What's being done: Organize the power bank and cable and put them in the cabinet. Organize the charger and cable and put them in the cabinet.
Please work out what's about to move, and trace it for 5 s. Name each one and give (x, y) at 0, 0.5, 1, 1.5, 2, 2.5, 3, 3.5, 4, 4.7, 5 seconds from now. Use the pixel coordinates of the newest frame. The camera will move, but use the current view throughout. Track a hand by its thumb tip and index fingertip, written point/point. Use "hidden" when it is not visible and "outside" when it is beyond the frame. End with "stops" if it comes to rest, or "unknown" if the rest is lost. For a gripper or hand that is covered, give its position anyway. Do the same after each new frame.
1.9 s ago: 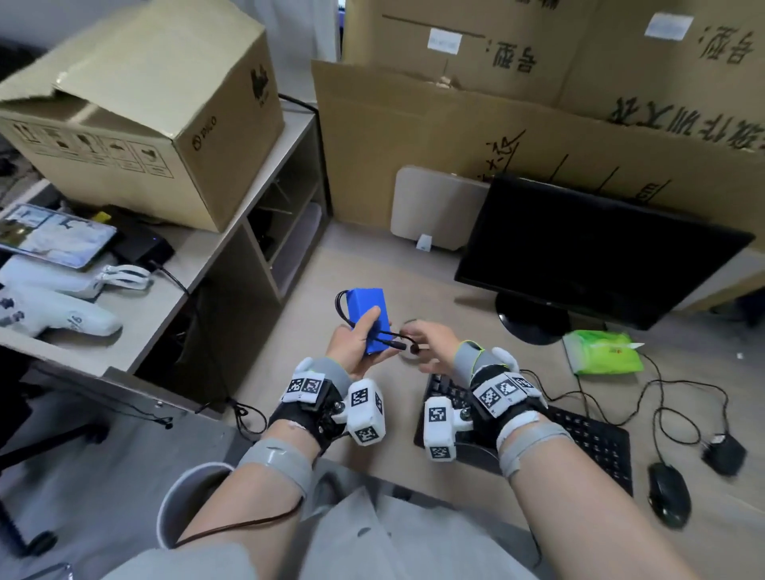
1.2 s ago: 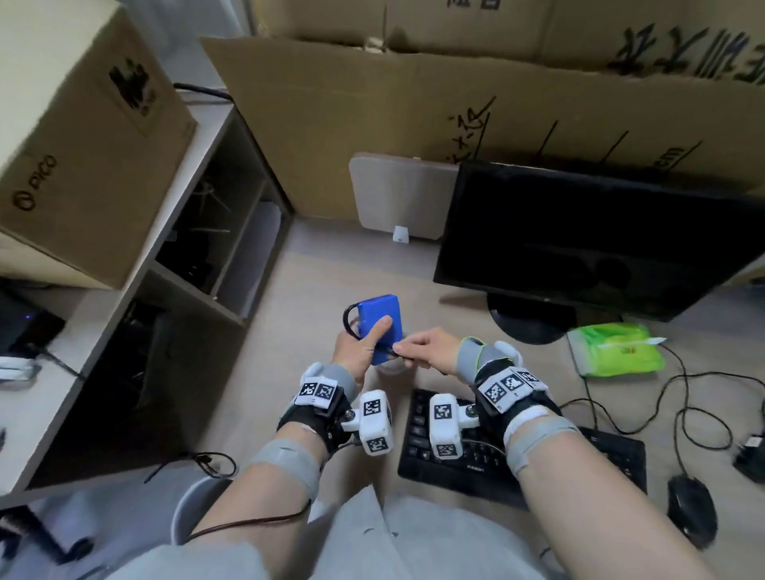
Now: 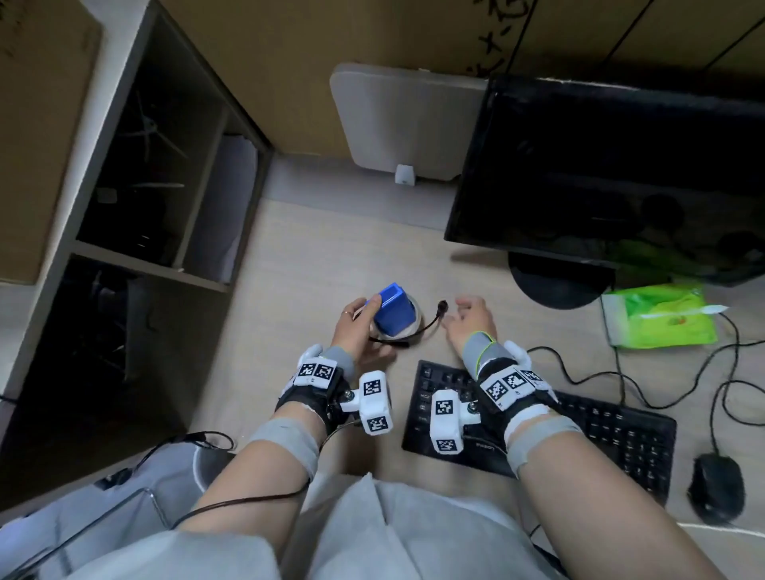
blue power bank with cable: (394, 311) (372, 312) (311, 326) (167, 319) stops
white tape roll: (399, 319) (377, 319) (322, 326) (186, 319) (176, 322) stops
left hand: (385, 295)/(377, 302) (357, 310)/(366, 318) (294, 324)/(297, 325) (168, 338)/(187, 337) (177, 340)/(187, 336) (178, 343)/(183, 336) (199, 338)/(197, 337) (329, 355)/(336, 352) (508, 350)/(512, 357) (673, 376)/(670, 377) (717, 365)/(706, 364)
right hand: (442, 322)/(449, 306) (394, 328)/(388, 299) (327, 332)/(317, 310) (180, 336)/(201, 315) (229, 338)/(231, 322) (186, 317)/(193, 313) (249, 328)/(246, 311) (372, 360)/(367, 339) (576, 398)/(572, 382) outside outside

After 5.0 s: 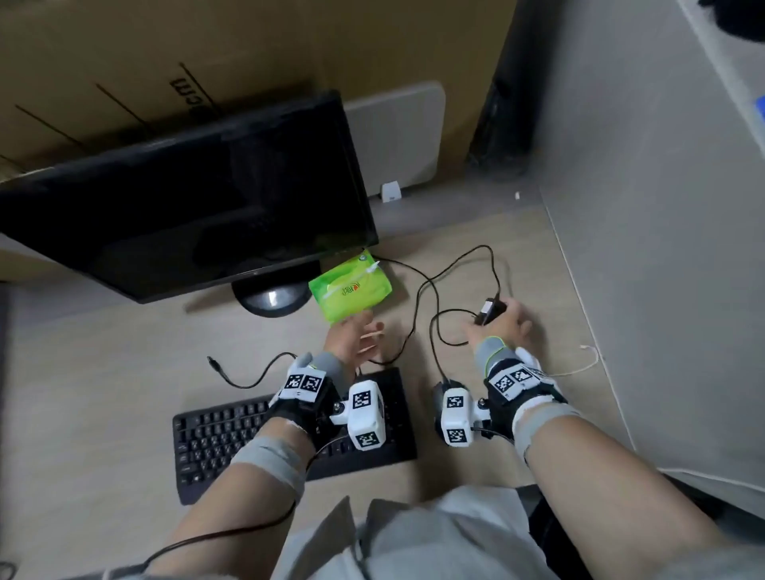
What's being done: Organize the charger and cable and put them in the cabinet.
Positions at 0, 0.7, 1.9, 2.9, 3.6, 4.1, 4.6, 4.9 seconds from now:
black charger with cable: (491, 312) (105, 541) outside outside outside outside outside outside
left hand: (370, 314)/(373, 315) (218, 329)/(224, 352) outside/(162, 322) outside/(127, 264) (29, 259)/(143, 273) (114, 296)/(121, 352) (28, 275)/(57, 319) (55, 278)/(77, 327)
right hand: (468, 325)/(495, 301) (278, 353)/(287, 291) (176, 329)/(186, 324) (112, 375)/(116, 358) (137, 374)/(165, 390) (158, 304)/(158, 302) (147, 366)/(137, 360) (137, 312)/(131, 292)

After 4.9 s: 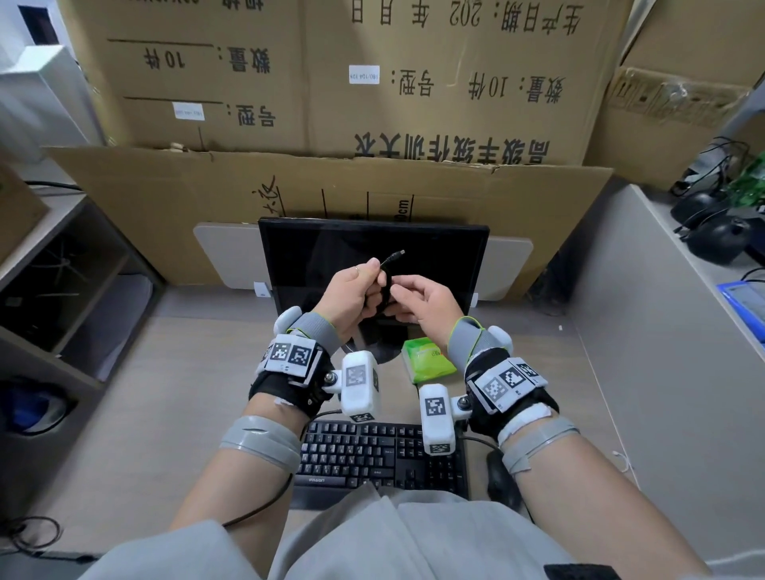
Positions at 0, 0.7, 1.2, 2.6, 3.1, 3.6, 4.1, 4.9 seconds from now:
black charger with cable: (377, 337) (359, 347) (365, 357) (401, 326) (453, 353) (531, 407) (518, 410) (420, 389)
white twist tie: (623, 463) (623, 463) (623, 463) (623, 463) (623, 463) (646, 441) (598, 415) (503, 373)
left hand: (375, 259)/(381, 282) (387, 267)/(382, 290) (380, 293)/(382, 292) (384, 249)/(393, 265) (436, 283)/(445, 297) (520, 346)/(529, 357) (525, 358)/(538, 369) (418, 324)/(422, 334)
right hand: (394, 290)/(389, 281) (397, 283)/(407, 268) (388, 299)/(386, 291) (393, 342)/(395, 316) (447, 351)/(443, 339) (594, 424)/(593, 440) (582, 438)/(577, 444) (459, 326)/(448, 330)

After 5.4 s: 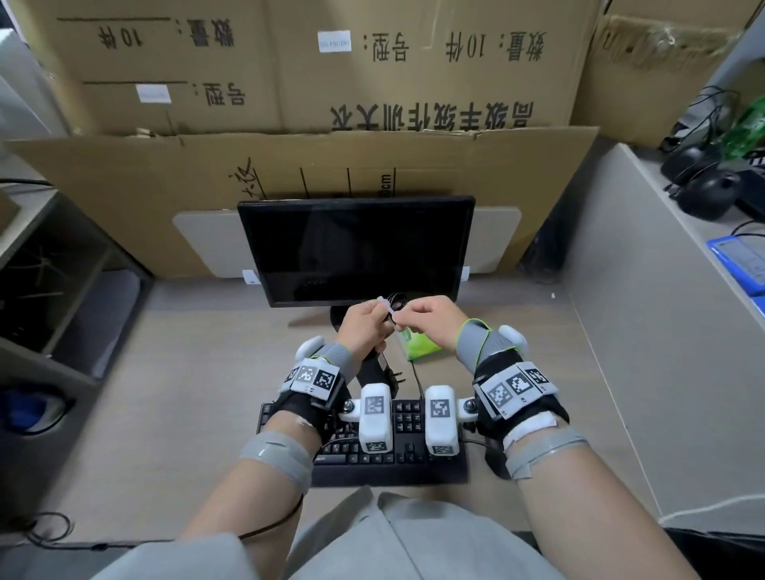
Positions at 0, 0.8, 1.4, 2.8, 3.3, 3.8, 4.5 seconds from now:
black charger with cable: (377, 373) (395, 366) (388, 368) (403, 367) (413, 339) (364, 354) (338, 370)
white twist tie: (386, 305) (418, 303) (421, 305) (448, 311) (378, 274) (342, 316) (323, 327)
green tissue pack: (423, 342) (423, 342) (423, 342) (423, 342) (426, 337) (428, 331) (403, 336)
left hand: (383, 310)/(388, 322) (404, 304)/(407, 313) (411, 303)/(422, 319) (426, 307)/(417, 322) (379, 276)/(386, 272) (362, 329)/(358, 333) (333, 350)/(335, 351)
right hand: (394, 317)/(400, 331) (420, 312)/(423, 323) (414, 294)/(420, 308) (477, 279)/(467, 293) (405, 346)/(394, 325) (421, 325)/(419, 326) (408, 343)/(408, 347)

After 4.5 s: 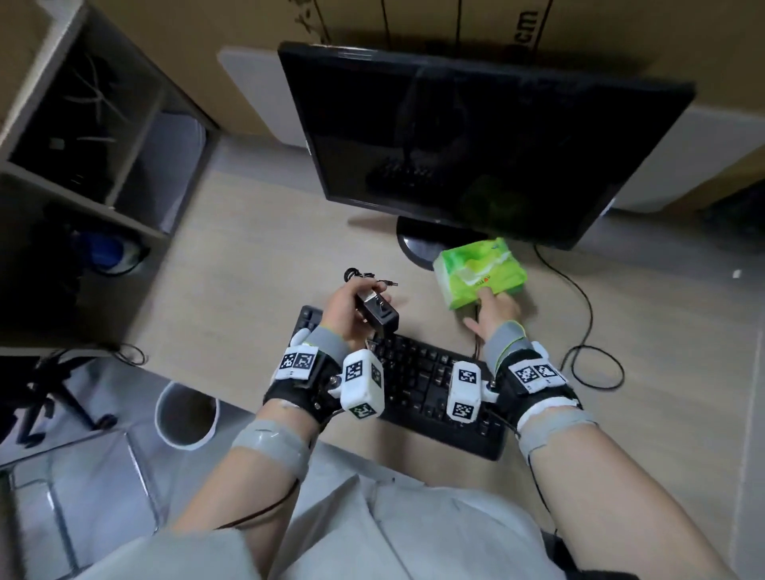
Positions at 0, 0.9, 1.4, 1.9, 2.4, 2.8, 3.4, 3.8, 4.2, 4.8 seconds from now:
black charger with cable: (377, 311) (108, 367) (83, 381) (71, 392) (69, 398) (69, 401) (93, 327) (139, 285) (172, 273) (147, 219)
white twist tie: (354, 275) hidden hidden hidden hidden hidden hidden hidden hidden (153, 192)
green tissue pack: (479, 271) (153, 309) (110, 303) (99, 293) (104, 312) stops
left hand: (377, 285)/(379, 287) (108, 334)/(112, 325) (81, 343)/(86, 339) (73, 351)/(92, 351) (68, 355)/(94, 357) (64, 358)/(93, 359) (92, 295)/(110, 300) (127, 263)/(140, 273) (168, 261)/(184, 272) (138, 216)/(153, 210)
right hand: (478, 294)/(477, 299) (159, 309)/(167, 315) (114, 303)/(123, 300) (92, 284)/(103, 287) (91, 323)/(117, 323) (92, 311)/(74, 314) (101, 290)/(94, 287) (172, 269)/(171, 264) (192, 243)/(195, 233) (143, 222)/(161, 210)

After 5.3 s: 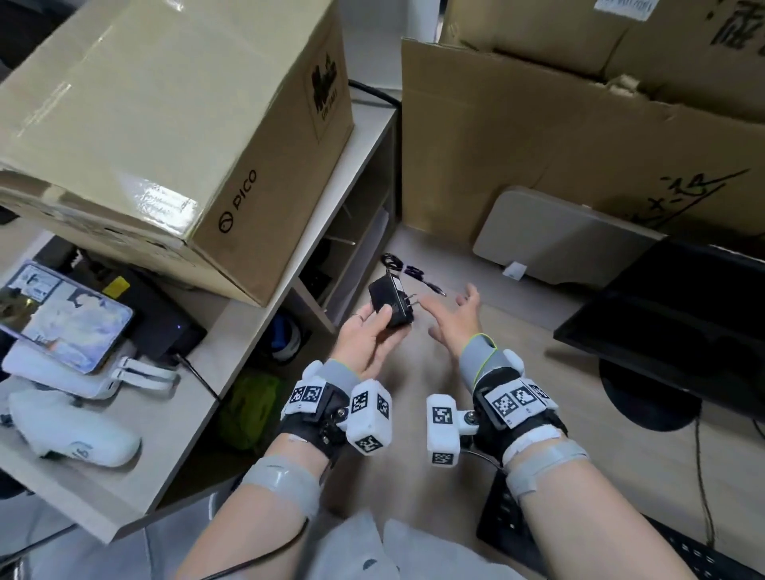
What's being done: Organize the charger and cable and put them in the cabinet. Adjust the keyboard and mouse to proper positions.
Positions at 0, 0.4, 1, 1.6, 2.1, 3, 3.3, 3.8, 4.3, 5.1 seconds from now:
black charger with cable: (391, 300) (403, 310) (391, 239) hidden hidden hidden hidden hidden hidden hidden
black keyboard: (622, 550) (622, 550) (622, 550) (622, 550) (622, 550) (622, 550) (622, 550) (622, 550) (624, 557) (626, 498)
left hand: (389, 313)/(392, 302) (392, 308)/(402, 304) (389, 254)/(370, 210) (364, 293)/(359, 282) (359, 297)/(358, 288) (365, 296)/(362, 290) (385, 306)/(383, 297) (532, 446)/(534, 436) (571, 485)/(537, 452) (576, 480)/(537, 453)
right hand: (420, 296)/(461, 284) (410, 328)/(415, 321) (391, 260)/(404, 250) (358, 232)/(362, 225) (363, 241)/(371, 217) (361, 254)/(354, 236) (409, 279)/(389, 264) (580, 449)/(580, 446) outside (738, 559)/outside

